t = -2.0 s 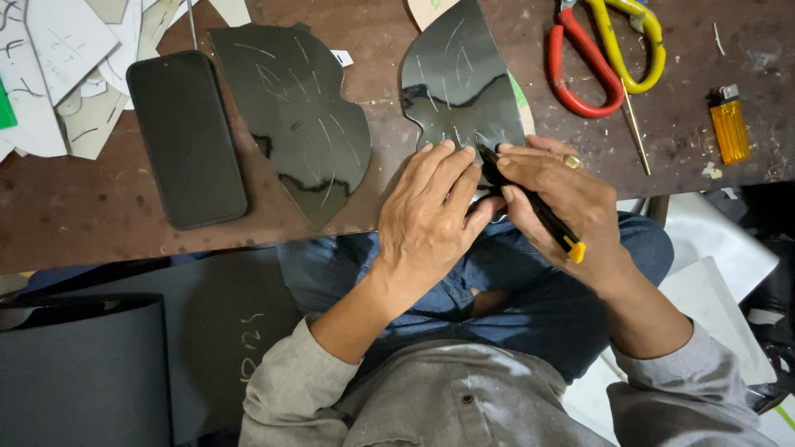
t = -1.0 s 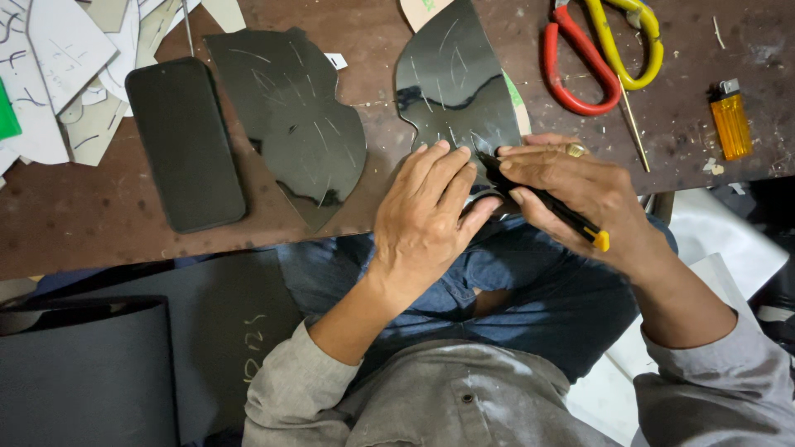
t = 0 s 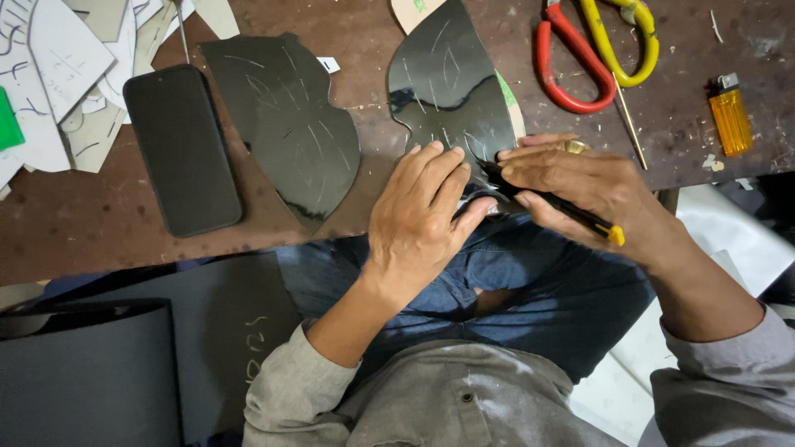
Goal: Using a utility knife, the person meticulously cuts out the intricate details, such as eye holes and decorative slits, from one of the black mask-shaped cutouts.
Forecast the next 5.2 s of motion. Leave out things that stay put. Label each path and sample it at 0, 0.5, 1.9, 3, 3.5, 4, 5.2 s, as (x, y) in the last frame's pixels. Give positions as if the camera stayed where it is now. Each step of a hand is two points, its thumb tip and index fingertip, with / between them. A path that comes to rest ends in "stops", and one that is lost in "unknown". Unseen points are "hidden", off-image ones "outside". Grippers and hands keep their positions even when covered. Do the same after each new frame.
black and yellow utility knife: (550, 200) (558, 201) (541, 231) (536, 234) (544, 201) (532, 188) (535, 189)
glossy black mask-shaped cutout: (451, 107) (451, 105) (458, 112) (481, 98) (484, 104) stops
left hand: (492, 197)/(467, 171) (494, 196)/(467, 169) (461, 175)/(436, 131) (460, 144)/(426, 76) (464, 147)/(431, 86) (465, 141)/(446, 122) (463, 141)/(472, 83)
right hand: (516, 200)/(504, 181) (525, 204)/(509, 186) (515, 216)/(508, 203) (507, 218)/(504, 198) (516, 188)/(516, 161) (504, 180)/(504, 153) (504, 178)/(500, 155)

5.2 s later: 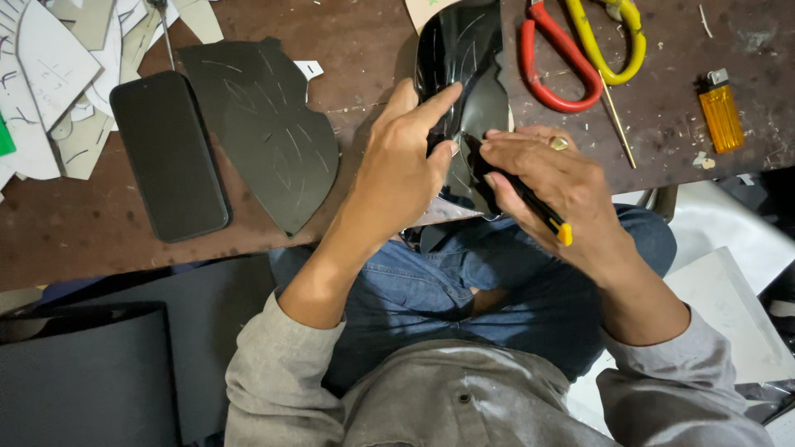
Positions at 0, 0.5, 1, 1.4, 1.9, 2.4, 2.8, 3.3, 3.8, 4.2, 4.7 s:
black and yellow utility knife: (518, 189) (531, 194) (516, 183) (514, 183) (524, 191) (525, 192) (525, 193) (523, 197) (529, 198) (540, 197) (529, 190)
beige insole-shaped board with green print: (421, 9) (421, 9) (421, 9) (421, 9) (421, 9) (421, 9) (421, 9) (421, 9) (421, 9) (421, 9) (387, 28)
left hand: (448, 141)/(456, 82) (451, 142)/(455, 81) (448, 143)/(455, 83) (450, 144)/(456, 85) (452, 142)/(453, 82) (455, 145)/(468, 100) (460, 145)/(461, 94) (461, 144)/(462, 94) (456, 147)/(462, 96) (447, 147)/(463, 106) (459, 152)/(459, 101)
right hand: (487, 178)/(482, 156) (497, 186)/(492, 164) (487, 174)/(483, 152) (485, 177)/(478, 153) (495, 186)/(484, 164) (495, 187)/(485, 165) (498, 190)/(487, 168) (494, 190)/(486, 171) (496, 191)/(487, 170) (508, 190)/(499, 169) (505, 173)/(501, 155)

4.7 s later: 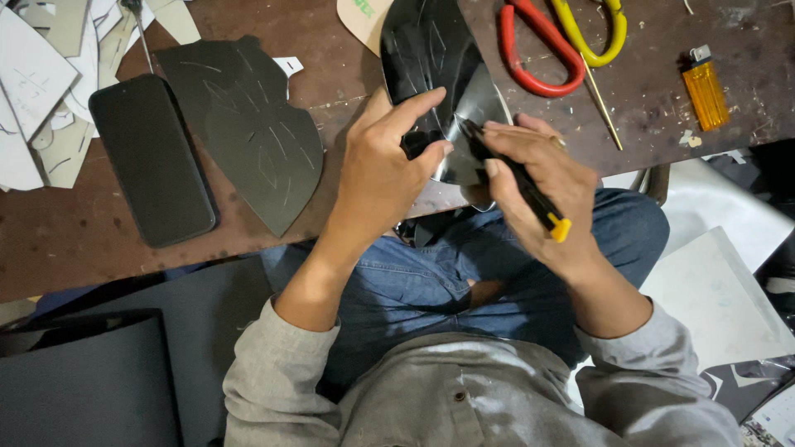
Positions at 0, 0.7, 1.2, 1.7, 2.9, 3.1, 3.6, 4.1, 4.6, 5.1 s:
black and yellow utility knife: (514, 176) (501, 171) (497, 170) (496, 171) (496, 171) (496, 171) (498, 168) (504, 172) (518, 171) (528, 180)
right hand: (490, 161)/(485, 143) (476, 154)/(470, 139) (473, 154)/(469, 137) (472, 154)/(468, 136) (471, 156)/(467, 138) (469, 156)/(467, 138) (470, 158)/(463, 141) (474, 161)/(466, 145) (483, 169)/(474, 148) (495, 179)/(483, 156)

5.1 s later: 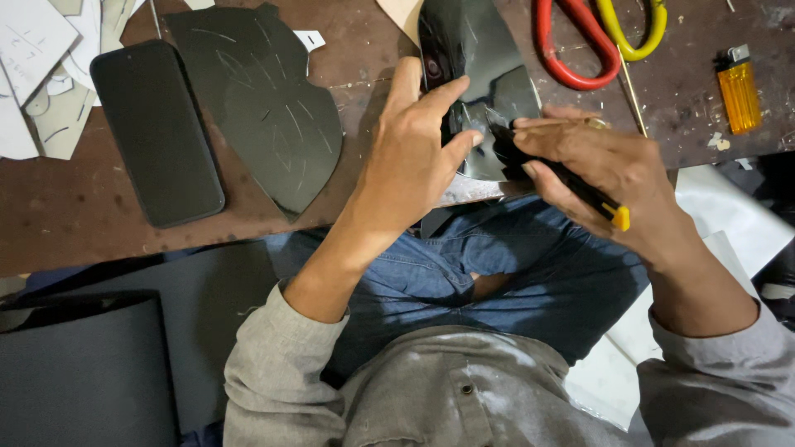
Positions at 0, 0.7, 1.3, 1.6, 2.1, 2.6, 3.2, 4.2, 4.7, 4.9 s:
black and yellow utility knife: (563, 175) (583, 184) (590, 191) (592, 193) (587, 199) (580, 199) (578, 194) (618, 184) (560, 207) (560, 204)
glossy black mask-shaped cutout: (477, 88) (484, 89) (485, 89) (486, 91) (507, 81) (513, 79) (506, 81) stops
left hand: (479, 137)/(462, 77) (477, 135)/(464, 76) (476, 135)/(467, 77) (476, 137)/(471, 79) (487, 140)/(500, 27) (488, 141)/(497, 33) (489, 140)/(491, 43) stops
right hand: (528, 173)/(517, 148) (542, 184)/(533, 164) (551, 192)/(541, 167) (552, 194)/(543, 172) (562, 193)/(549, 169) (559, 193)/(543, 174) (552, 184)/(549, 161) (607, 169)/(596, 156) (535, 196)/(546, 180) (534, 194)/(545, 180)

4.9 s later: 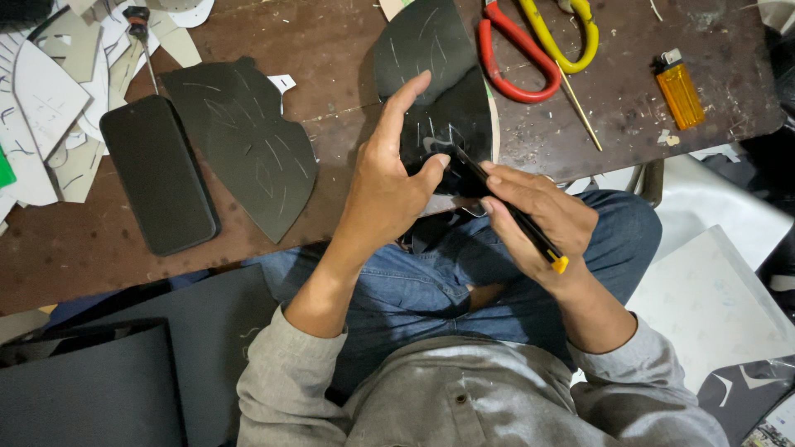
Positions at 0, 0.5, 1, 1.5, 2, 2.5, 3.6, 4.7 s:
left hand: (437, 158)/(429, 77) (436, 156)/(428, 77) (435, 155)/(427, 77) (432, 154)/(430, 81) (433, 152)/(433, 87) (432, 153)/(441, 100) (433, 150)/(436, 100) (431, 148)/(434, 100)
right hand: (485, 199)/(492, 185) (482, 201)/(486, 180) (484, 199)/(487, 182) (486, 197)/(484, 181) (480, 195)/(481, 183) (481, 191)/(481, 168) (484, 197)/(478, 174) (478, 187)/(472, 167)

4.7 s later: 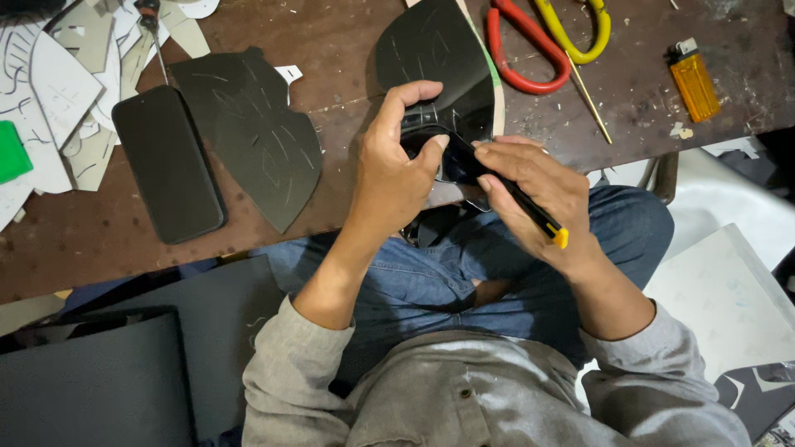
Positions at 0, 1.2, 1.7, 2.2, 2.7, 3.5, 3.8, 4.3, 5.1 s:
black and yellow utility knife: (511, 189) (521, 192) (517, 194) (518, 198) (516, 197) (526, 210) (517, 207) (515, 207) (508, 208)
right hand: (483, 179)/(477, 159) (490, 182)/(482, 166) (489, 182)/(483, 166) (490, 187)/(481, 172) (486, 186)/(478, 163) (502, 193)/(496, 170) (492, 189)/(491, 168) (487, 188)/(484, 170) (475, 186)/(474, 165)

